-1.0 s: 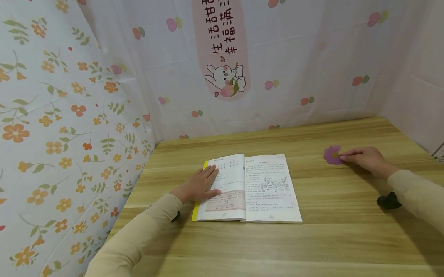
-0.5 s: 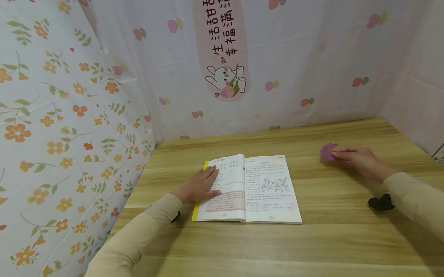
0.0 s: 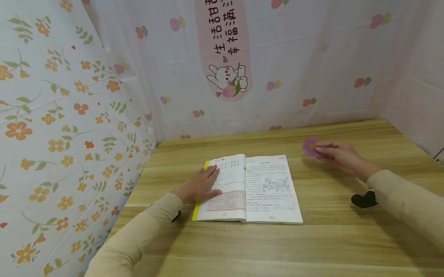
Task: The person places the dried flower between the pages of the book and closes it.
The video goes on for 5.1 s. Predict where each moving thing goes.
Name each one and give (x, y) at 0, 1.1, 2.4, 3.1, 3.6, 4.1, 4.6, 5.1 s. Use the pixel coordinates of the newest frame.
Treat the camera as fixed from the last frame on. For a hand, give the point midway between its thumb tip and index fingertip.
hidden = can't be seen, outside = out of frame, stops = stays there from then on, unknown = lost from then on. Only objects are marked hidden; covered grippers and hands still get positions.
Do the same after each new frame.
purple dried flower: (312, 148) (263, 170) (254, 181) stops
right hand: (321, 150) (271, 169) (257, 180) (270, 170) (287, 176) (288, 181) unknown

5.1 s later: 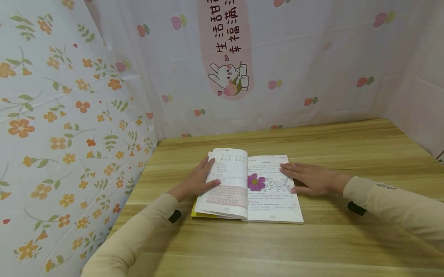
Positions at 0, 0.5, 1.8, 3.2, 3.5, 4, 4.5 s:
yellow paperback book: (248, 186) (248, 184) (266, 185) (269, 181) (269, 182) (269, 182) (270, 186)
left hand: (220, 170) (218, 161) (260, 148) (280, 154) (274, 167) (267, 181) (259, 189)
right hand: (289, 181) (289, 181) (289, 181) (292, 171) (293, 154) (282, 176) (287, 192)

